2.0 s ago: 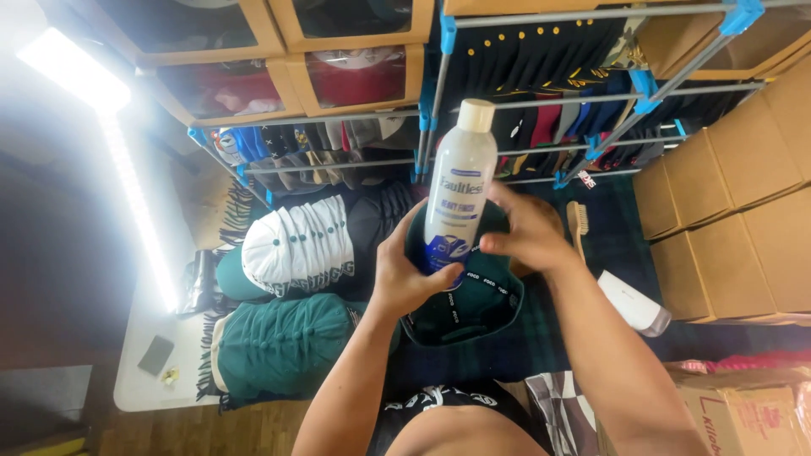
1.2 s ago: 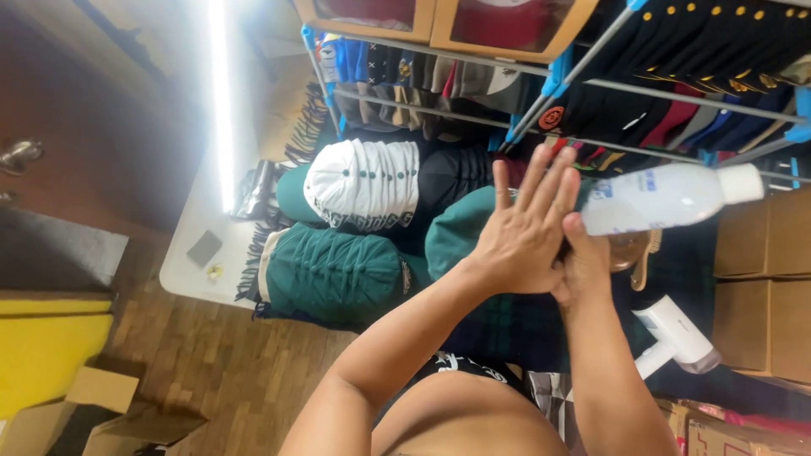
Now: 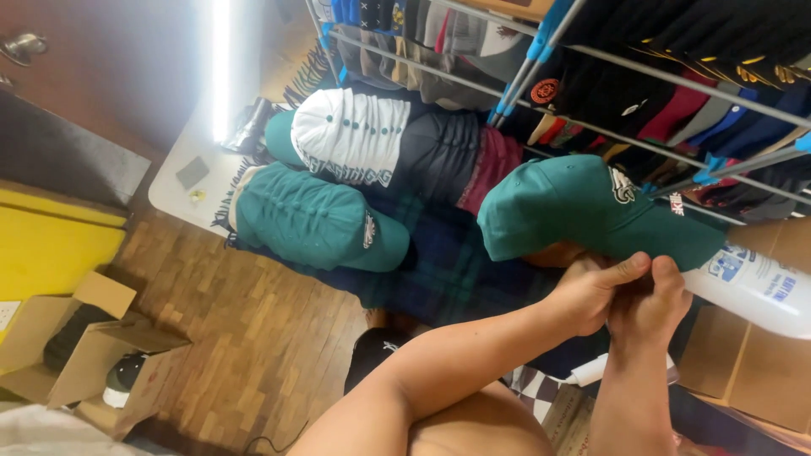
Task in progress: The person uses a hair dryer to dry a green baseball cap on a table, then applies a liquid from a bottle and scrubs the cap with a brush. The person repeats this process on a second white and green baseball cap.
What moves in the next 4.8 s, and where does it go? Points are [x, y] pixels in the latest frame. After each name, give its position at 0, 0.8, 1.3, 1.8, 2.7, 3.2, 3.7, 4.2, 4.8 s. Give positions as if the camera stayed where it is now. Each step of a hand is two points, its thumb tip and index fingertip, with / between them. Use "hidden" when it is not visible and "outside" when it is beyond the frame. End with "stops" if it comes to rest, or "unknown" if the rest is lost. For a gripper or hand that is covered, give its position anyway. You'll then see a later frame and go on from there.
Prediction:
green baseball cap with eagle logo: [585, 210] [583, 213] [537, 151] [546, 153] [513, 159] [482, 173] [523, 180] [518, 176] [554, 174]
white starch spray bottle: [754, 290] [713, 349] [578, 305] [534, 305] [561, 275] [573, 281] [583, 305] [579, 292] [565, 322]
left hand: [644, 257]/[652, 246] [555, 208]/[631, 219] [506, 179]/[559, 183] [515, 181]/[546, 184] [476, 171]/[536, 174] [485, 169]/[544, 183] [485, 188]/[536, 191] [475, 184]/[523, 185] [486, 179]/[532, 181]
right hand: [663, 266]/[656, 262] [585, 295]/[709, 266] [647, 266]/[681, 218] [515, 259]/[560, 236] [516, 284]/[575, 207] [548, 311]/[607, 258] [548, 313]/[596, 254] [532, 290]/[593, 231] [540, 291]/[608, 221]

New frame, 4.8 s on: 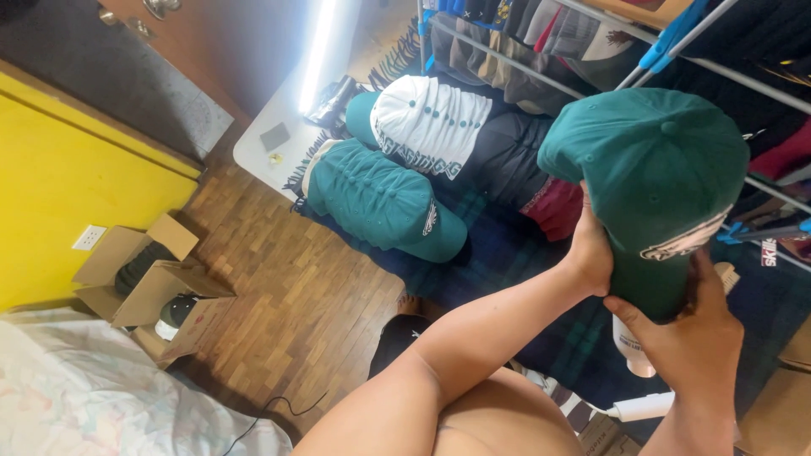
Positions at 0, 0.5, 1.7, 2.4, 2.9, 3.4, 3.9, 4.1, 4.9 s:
green baseball cap with eagle logo: [651, 187] [660, 190] [644, 192] [618, 183] [609, 184] [616, 186] [619, 187] [620, 192] [604, 192]
white starch spray bottle: [634, 342] [630, 343] [639, 350] hidden hidden [652, 319] [656, 322] [659, 321] [647, 319]
left hand: [576, 182]/[619, 193] [584, 187]/[624, 210] [595, 183]/[617, 212] [642, 189]/[654, 229] [650, 198]/[659, 234] [656, 200]/[664, 232] [651, 200]/[660, 229] [638, 197]/[650, 221] [617, 197]/[633, 218]
right hand: [613, 304]/[703, 246] [625, 293]/[693, 252] [613, 294]/[690, 252] [592, 285]/[677, 254] [591, 296]/[682, 259] [601, 299]/[682, 262] [604, 301]/[679, 264] [608, 306]/[678, 266] [600, 300]/[665, 265]

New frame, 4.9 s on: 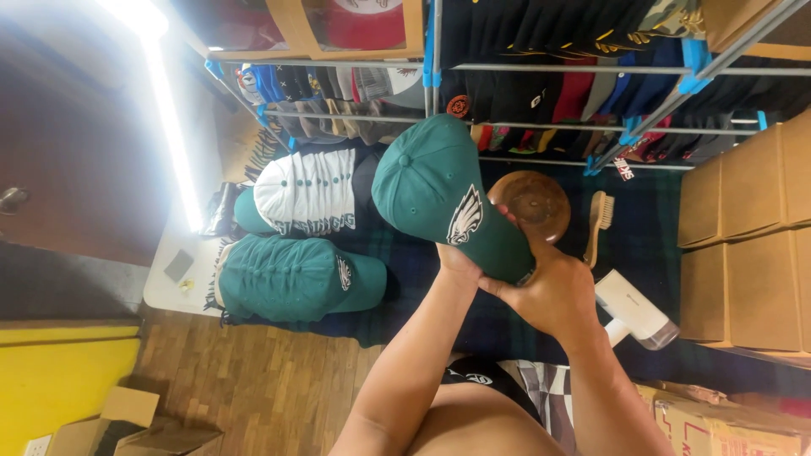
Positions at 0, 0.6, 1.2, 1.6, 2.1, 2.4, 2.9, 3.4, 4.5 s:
green baseball cap with eagle logo: [441, 193] [438, 198] [436, 191] [437, 187] [459, 166] [457, 164] [479, 159] [490, 156] [472, 170]
white starch spray bottle: [525, 277] [524, 272] [524, 267] [525, 265] [534, 289] [529, 289] [523, 286] [531, 290] [544, 301]
left hand: [448, 193]/[477, 201] [459, 184]/[489, 190] [457, 179]/[485, 184] [458, 176]/[487, 182] [456, 177]/[484, 180] [449, 177]/[478, 179] [499, 209]/[490, 199] [513, 212]/[500, 199] [436, 181]/[500, 186]
right hand: [480, 280]/[519, 226] [475, 282]/[509, 215] [475, 276]/[510, 210] [475, 273]/[512, 207] [487, 263]/[512, 218] [478, 263]/[493, 234] [501, 258]/[494, 239] [499, 256]/[502, 252] [486, 258]/[524, 244]

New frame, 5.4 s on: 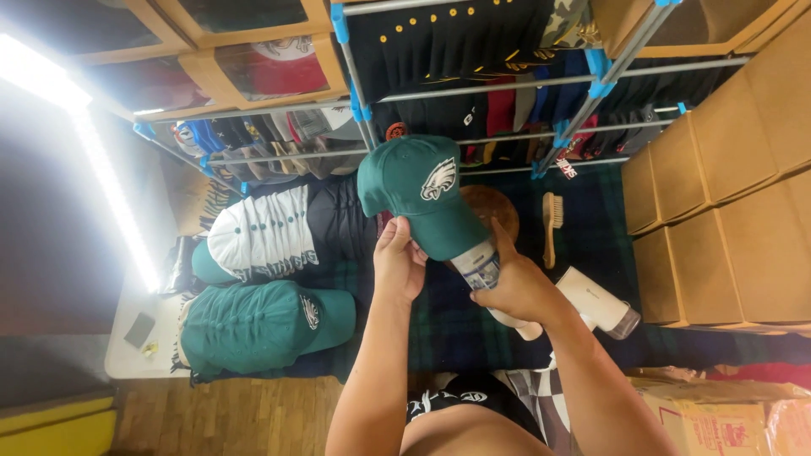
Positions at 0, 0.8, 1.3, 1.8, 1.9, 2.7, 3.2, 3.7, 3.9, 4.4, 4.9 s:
green baseball cap with eagle logo: [418, 193] [402, 200] [413, 196] [440, 195] [440, 198] [449, 266] [351, 305] [302, 310] [303, 313] [313, 319] [313, 319]
white starch spray bottle: [487, 276] [544, 232] stops
white baseball cap with green brim: [221, 246] [221, 246] [221, 246] [221, 246] [221, 246] [221, 246] [221, 246] [221, 246] [221, 246] [235, 243] [172, 250]
left hand: [401, 220]/[407, 229] [370, 229]/[385, 227] [385, 227]/[399, 216] [408, 234]/[414, 238] [412, 235]/[418, 238] [426, 326]/[428, 290] [324, 311]/[308, 304] [305, 337]/[287, 303] [274, 300]/[264, 288] [207, 257]/[197, 262] [224, 293]/[201, 282]
right hand: [466, 301]/[492, 223] [560, 225]/[530, 231] [556, 248]/[546, 262] [497, 203]/[503, 222] [486, 209]/[490, 200] [495, 256]/[496, 234] [386, 292]/[388, 276] [346, 323]/[358, 296] [342, 321]/[358, 291] [382, 320]/[403, 314] [273, 321]/[273, 298]

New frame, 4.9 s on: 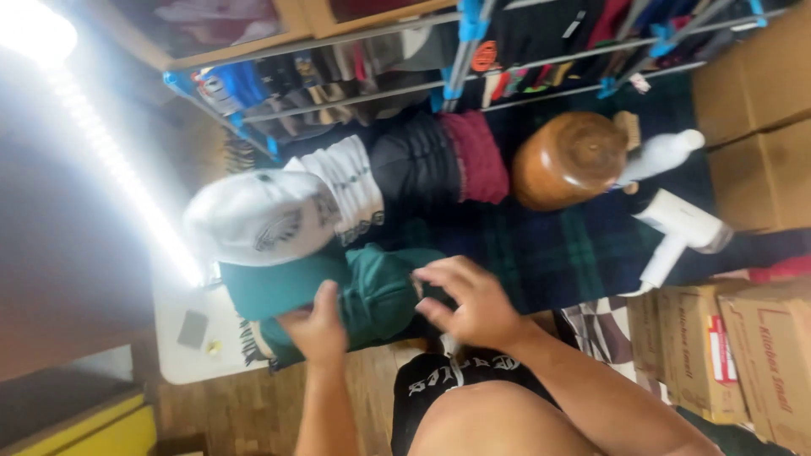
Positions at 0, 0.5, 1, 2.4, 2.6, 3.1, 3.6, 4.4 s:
white starch spray bottle: [656, 157] [656, 157] [656, 157] [656, 157] [656, 157] [656, 157] [671, 144] [698, 143]
white baseball cap with green brim: [266, 238] [554, 209] [642, 114] [592, 161] [598, 158] stops
white hair dryer: [679, 228] [679, 228] [679, 228] [679, 228] [678, 220] [659, 226] [683, 250] [657, 216]
wooden scrub brush: [627, 133] [627, 133] [627, 133] [627, 133] [627, 133] [627, 133] [667, 167] [660, 136]
left hand: [334, 277]/[302, 270] [553, 220]/[543, 203] [530, 134]/[523, 141] [540, 98]/[536, 89] [518, 183]/[499, 165] [683, 210]/[686, 177] [657, 153]/[676, 127] [535, 243]/[533, 227]
right hand: [417, 300]/[413, 274] [593, 230]/[582, 223] [710, 145]/[713, 126] [624, 225]/[633, 201] [694, 223]/[726, 229] [651, 265]/[661, 252] [682, 275]/[673, 268] [664, 249]/[660, 231]

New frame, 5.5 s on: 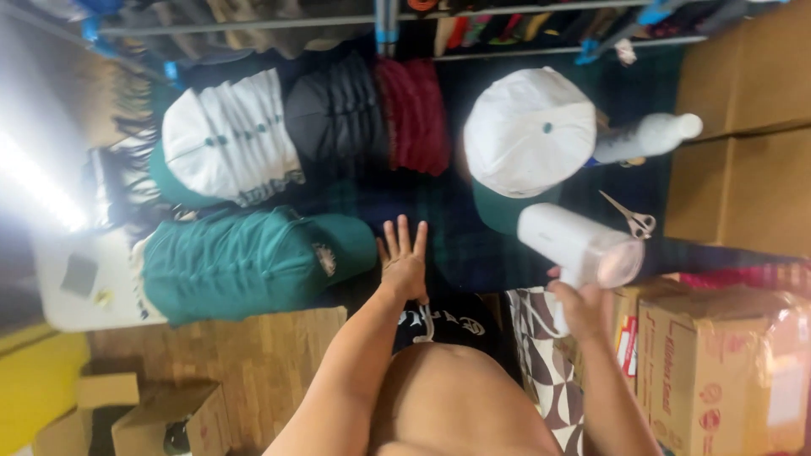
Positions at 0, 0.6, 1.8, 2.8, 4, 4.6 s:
white hair dryer: [579, 248] [458, 232] [476, 249] [486, 243] [606, 217] [581, 217]
right hand: [553, 281]/[555, 268] [472, 268]/[485, 247] [489, 280]/[502, 253] [502, 276]/[515, 258] [579, 251]/[585, 237] [560, 248]/[558, 251]

